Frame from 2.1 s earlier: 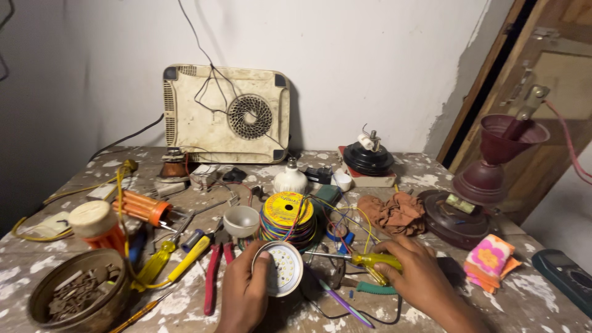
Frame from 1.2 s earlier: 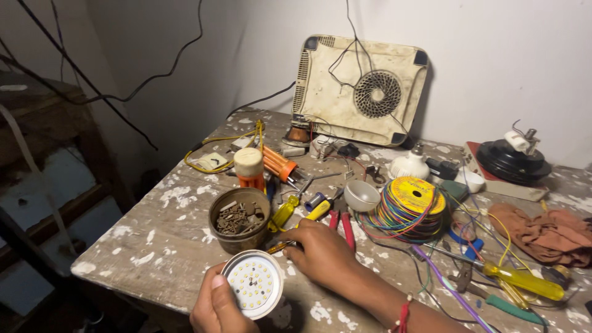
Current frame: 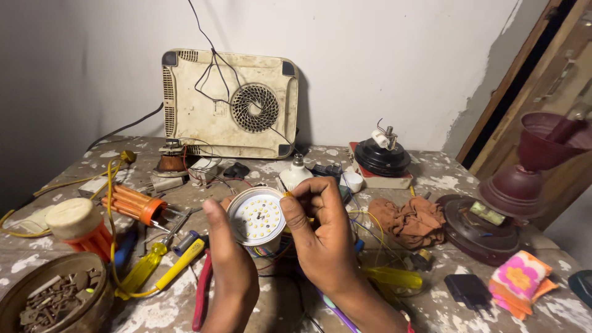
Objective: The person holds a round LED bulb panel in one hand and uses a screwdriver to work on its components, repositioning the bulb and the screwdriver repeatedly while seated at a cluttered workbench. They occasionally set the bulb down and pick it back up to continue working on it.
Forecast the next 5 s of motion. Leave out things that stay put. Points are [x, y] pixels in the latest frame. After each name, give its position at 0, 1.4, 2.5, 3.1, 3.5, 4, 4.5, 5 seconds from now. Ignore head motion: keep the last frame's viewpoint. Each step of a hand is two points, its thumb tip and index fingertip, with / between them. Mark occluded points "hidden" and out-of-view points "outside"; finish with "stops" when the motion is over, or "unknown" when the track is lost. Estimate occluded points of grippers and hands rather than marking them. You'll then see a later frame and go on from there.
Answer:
white LED bulb with exposed round panel: [256, 217] [299, 277] [297, 272] [300, 275] [303, 273] stops
small amber precision screwdriver: [290, 195] [336, 238] [330, 234] [334, 237] [332, 238] [331, 236] [333, 234] [326, 232]
left hand: [205, 206]/[248, 196] [295, 319]/[305, 246] [292, 315]/[304, 243] [296, 317]/[308, 247] [301, 315]/[310, 245] stops
right hand: [285, 202]/[295, 195] [335, 241]/[327, 218] [346, 225]/[336, 228] [347, 228]/[339, 232] [345, 233]/[335, 237] [342, 239]/[338, 221] [343, 237]/[337, 217] [336, 230]/[339, 198]

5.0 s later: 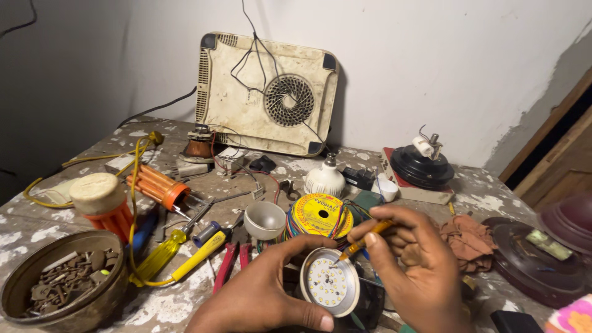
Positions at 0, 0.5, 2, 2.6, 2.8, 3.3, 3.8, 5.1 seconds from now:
white LED bulb with exposed round panel: [329, 282] [328, 280] [320, 276] [320, 276] [322, 276] [317, 276] [315, 275] [311, 266]
small amber precision screwdriver: [361, 243] [355, 240] [351, 240] [348, 243] [348, 243] [349, 242] [348, 238] [344, 236]
left hand: [328, 332]/[336, 253] [326, 327]/[335, 250] [317, 319]/[327, 243] [318, 320]/[325, 246] [322, 321]/[327, 245] [312, 318]/[323, 244] [310, 315]/[323, 243] [294, 275]/[311, 234]
right hand: [370, 242]/[377, 207] [362, 234]/[366, 203] [356, 233]/[358, 199] [346, 239]/[353, 203] [351, 236]/[354, 199] [348, 239]/[349, 202] [348, 239]/[352, 194] [342, 240]/[353, 226]

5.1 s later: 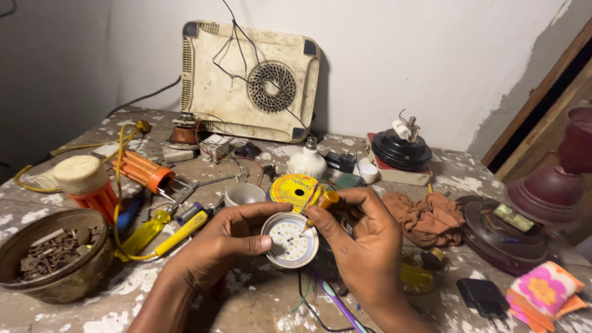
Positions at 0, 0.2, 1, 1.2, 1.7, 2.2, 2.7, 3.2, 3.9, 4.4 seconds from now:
white LED bulb with exposed round panel: [290, 240] [293, 242] [305, 250] [303, 247] [306, 239] [306, 239] [305, 239] stops
small amber precision screwdriver: [318, 211] [321, 213] [326, 223] [330, 224] [332, 220] [336, 215] [336, 214] [336, 214] [336, 217] [335, 211]
left hand: [272, 247]/[291, 212] [273, 248]/[293, 214] [286, 226]/[299, 225] [286, 223]/[298, 226] [285, 218]/[295, 220] [284, 219]/[295, 220] stops
right hand: [316, 214]/[327, 201] [323, 214]/[327, 201] [331, 220]/[341, 189] [330, 221]/[349, 192] [334, 220]/[346, 191] [345, 212]/[351, 179] [344, 211]/[351, 172] [335, 212]/[350, 166] [331, 217]/[338, 181] [335, 214]/[338, 186]

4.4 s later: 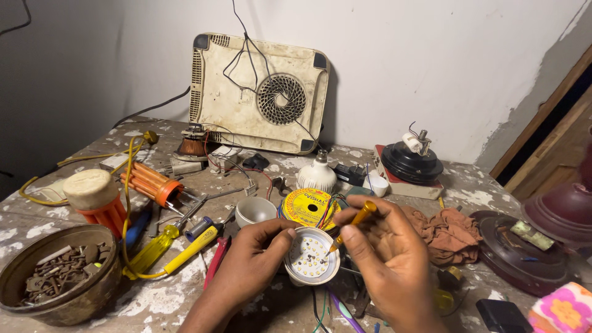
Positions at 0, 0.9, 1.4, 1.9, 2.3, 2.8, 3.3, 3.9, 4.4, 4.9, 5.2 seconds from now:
white LED bulb with exposed round panel: [312, 256] [311, 256] [311, 257] [311, 256] [311, 257] [306, 256] [306, 256] [309, 259] [311, 251] [305, 247] [302, 246]
small amber precision screwdriver: [350, 228] [351, 230] [348, 232] [347, 233] [347, 233] [345, 229] [346, 229] [344, 229] [348, 224] [343, 221] [340, 220]
left hand: [293, 234]/[300, 237] [292, 235]/[300, 238] [292, 234]/[301, 238] [290, 234]/[300, 237] [291, 235]/[299, 237] [286, 234]/[295, 234] [287, 233]/[295, 234] [290, 230]/[304, 230] [301, 262]/[301, 221] [290, 247]/[295, 222] [287, 245]/[292, 220]
right hand: [349, 232]/[352, 202] [353, 226]/[360, 193] [358, 227]/[360, 190] [354, 232]/[360, 189] [351, 228]/[356, 187] [341, 230]/[353, 184] [350, 227]/[362, 180] [349, 224]/[357, 189] [354, 221]/[363, 189] [343, 224]/[362, 187] [340, 224]/[355, 187]

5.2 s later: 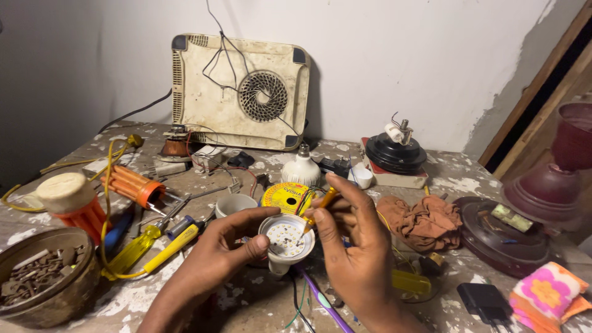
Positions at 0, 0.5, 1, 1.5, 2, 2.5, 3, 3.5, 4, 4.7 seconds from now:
small amber precision screwdriver: [317, 211] [309, 212] [310, 210] [311, 206] [315, 211] [317, 211] [317, 214] [320, 210] [340, 210] [316, 222]
right hand: [317, 215]/[330, 178] [309, 216]/[321, 183] [307, 214]/[319, 176] [313, 206]/[316, 169] [319, 202]/[315, 173] [318, 202]/[323, 162] [315, 204]/[320, 167] [315, 206]/[323, 166] [315, 226]/[316, 221] [306, 241]/[316, 235]

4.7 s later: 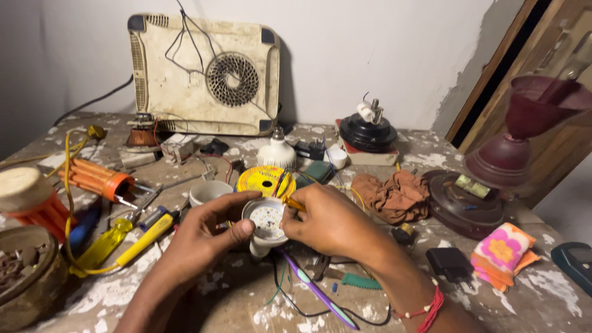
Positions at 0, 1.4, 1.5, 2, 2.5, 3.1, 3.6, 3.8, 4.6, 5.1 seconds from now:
white LED bulb with exposed round panel: [266, 222] [256, 212] [247, 210] [234, 213] [242, 216] [233, 217] [227, 215] [225, 216] [267, 227] [264, 249]
small amber precision screwdriver: [293, 203] [334, 188] [324, 202] [276, 260] [297, 231] [281, 228] [266, 231] [267, 233] [298, 211] [291, 227]
left hand: [253, 226]/[259, 197] [239, 217]/[236, 216] [235, 213]/[229, 214] [224, 219]/[212, 219] [230, 229]/[220, 223] [210, 213]/[220, 182] [207, 192]/[220, 188] [207, 196]/[216, 189] [227, 204]/[246, 201] [209, 264]/[205, 248]
right hand: [284, 222]/[294, 216] [318, 201]/[316, 209] [315, 220]/[318, 225] [273, 278]/[282, 266] [281, 243]/[286, 231] [258, 237]/[268, 222] [244, 238]/[256, 226] [244, 237]/[255, 224] [286, 216]/[280, 212] [279, 231]/[277, 218]

